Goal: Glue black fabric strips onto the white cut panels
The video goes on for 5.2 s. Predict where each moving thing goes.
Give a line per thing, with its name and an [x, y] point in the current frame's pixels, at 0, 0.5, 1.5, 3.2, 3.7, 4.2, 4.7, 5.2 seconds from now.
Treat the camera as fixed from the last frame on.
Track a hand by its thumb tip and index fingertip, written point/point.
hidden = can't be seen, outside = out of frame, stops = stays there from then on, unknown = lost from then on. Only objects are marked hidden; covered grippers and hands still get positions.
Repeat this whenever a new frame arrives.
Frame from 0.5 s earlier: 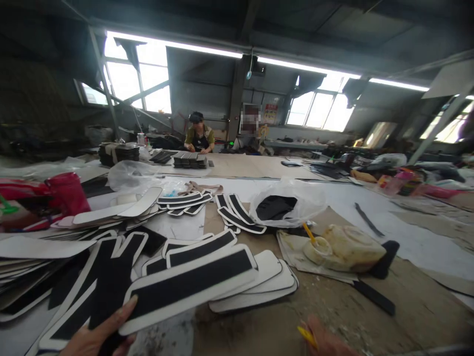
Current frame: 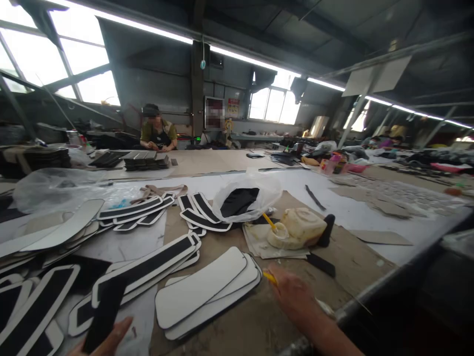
white cut panel: [201, 286] [201, 286] [201, 286] hidden hidden hidden outside outside
yellow-handled glue brush: [277, 283] [261, 275] [232, 261] [289, 213] [302, 220] [326, 245] outside outside
bunch of black fabric strips: hidden [154, 304] [169, 259] hidden hidden hidden outside outside

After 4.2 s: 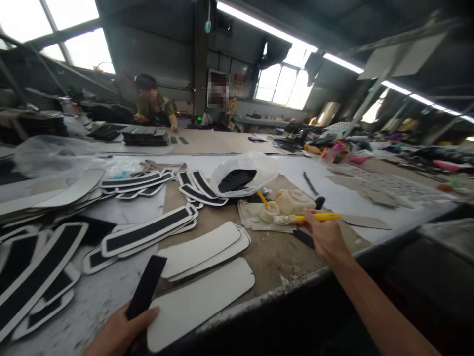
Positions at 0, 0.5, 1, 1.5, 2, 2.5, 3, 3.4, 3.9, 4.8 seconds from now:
white cut panel: hidden [192, 314] [186, 313] [188, 310] [195, 304] [199, 306] [198, 307] [174, 325] [174, 325] [197, 305]
yellow-handled glue brush: [307, 218] [202, 302] [195, 303] [247, 275] [267, 262] [241, 272] [275, 262] [226, 307] [200, 338] [186, 304]
bunch of black fabric strips: hidden [138, 301] [137, 301] [137, 301] [139, 298] [141, 297] [139, 299] [93, 325] [147, 334] [128, 321]
black fabric strip: hidden hidden hidden hidden hidden hidden hidden hidden [182, 288] [194, 310]
right hand: [299, 211]/[304, 214] [205, 284]/[208, 286] [197, 285]/[201, 288] [241, 264]/[246, 268] [259, 253]/[263, 257] [236, 263]/[239, 268] [267, 255]/[270, 259] [203, 292]/[210, 304] [176, 302]/[189, 315] unknown

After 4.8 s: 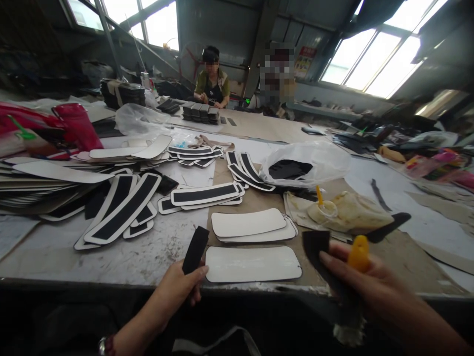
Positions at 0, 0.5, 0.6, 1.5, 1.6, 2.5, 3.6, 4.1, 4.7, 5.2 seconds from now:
white cut panel: [253, 264] [253, 262] [252, 259] [250, 262] [249, 263] [250, 264] [239, 257] [228, 240] [222, 187] [226, 190]
yellow-handled glue brush: [240, 259] [232, 251] [228, 249] [296, 255] [294, 255] [292, 257] [326, 277] [304, 252] [289, 190] [287, 192]
bunch of black fabric strips: [195, 253] [201, 245] [201, 243] [204, 240] [205, 239] [209, 240] [184, 240] [161, 232] [164, 176] [165, 175]
black fabric strip: [247, 268] [248, 281] [247, 279] [244, 263] [243, 263] [244, 264] [236, 257] [227, 241] [222, 190] [226, 192]
left hand: [209, 265]/[204, 269] [211, 260]/[204, 271] [208, 262]/[204, 272] [216, 252]/[204, 270] [218, 253]/[205, 270] [219, 252]/[208, 268] [200, 248]/[182, 277] [181, 233]/[157, 257] [183, 178]/[168, 195] [182, 178]/[172, 192]

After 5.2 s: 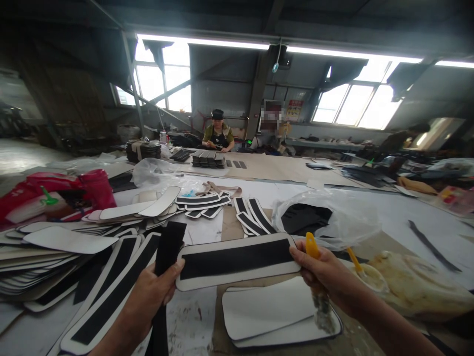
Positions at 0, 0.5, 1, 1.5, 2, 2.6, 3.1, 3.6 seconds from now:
white cut panel: [238, 260] [229, 251] [223, 247] [220, 256] stops
white cut panel: [268, 307] [268, 307] [268, 307] [268, 307] [283, 353] outside outside outside
yellow-handled glue brush: [317, 280] [300, 266] [292, 260] [330, 279] outside outside outside outside
bunch of black fabric strips: [167, 257] [163, 250] [167, 242] [215, 287] [215, 322] outside outside outside
black fabric strip: [238, 260] [229, 251] [223, 247] [220, 256] stops
left hand: [186, 260]/[174, 278] [182, 249]/[164, 271] [185, 239]/[167, 263] [225, 297]/[217, 300] [237, 344]/outside outside outside outside
right hand: [289, 247]/[300, 256] [278, 234]/[287, 241] [272, 226]/[279, 237] [317, 239]/[308, 252] [454, 329]/[422, 337] [304, 337]/outside [310, 346]/outside [402, 355]/outside

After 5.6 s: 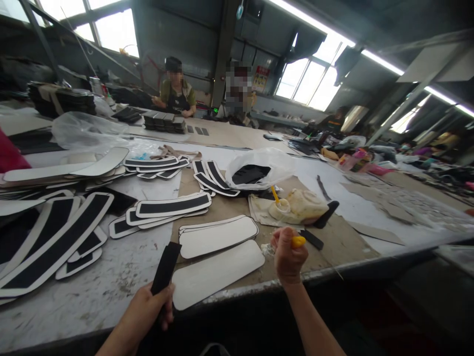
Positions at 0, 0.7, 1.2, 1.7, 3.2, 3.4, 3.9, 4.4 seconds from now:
white cut panel: [218, 273] [228, 291] [228, 291] [228, 291] [208, 265] [214, 265] [221, 264] [222, 265]
yellow-handled glue brush: hidden [205, 287] [242, 276] [282, 265] [240, 261] [262, 255] [256, 249] [252, 247]
bunch of black fabric strips: [165, 271] [154, 281] [164, 294] [173, 306] [166, 261] [168, 261] stops
black fabric strip: hidden hidden hidden [271, 268] [209, 275] [215, 271] [217, 267] [217, 268]
left hand: [180, 281]/[170, 305] [167, 279]/[173, 296] unknown

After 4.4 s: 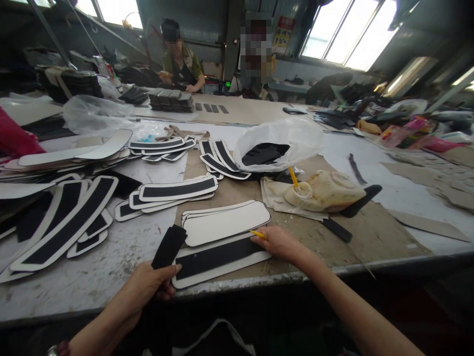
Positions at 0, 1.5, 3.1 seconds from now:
white cut panel: [221, 259] [214, 267] [195, 300]
yellow-handled glue brush: [261, 236] [290, 265] [292, 303]
bunch of black fabric strips: [169, 250] [160, 255] [115, 272]
black fabric strip: [221, 257] [217, 261] [204, 283]
left hand: [185, 262]/[172, 280] [176, 264]/[163, 286] [143, 282]/[136, 295]
right hand: [254, 238]/[259, 243] [264, 240]/[267, 247] [277, 258]/[280, 270]

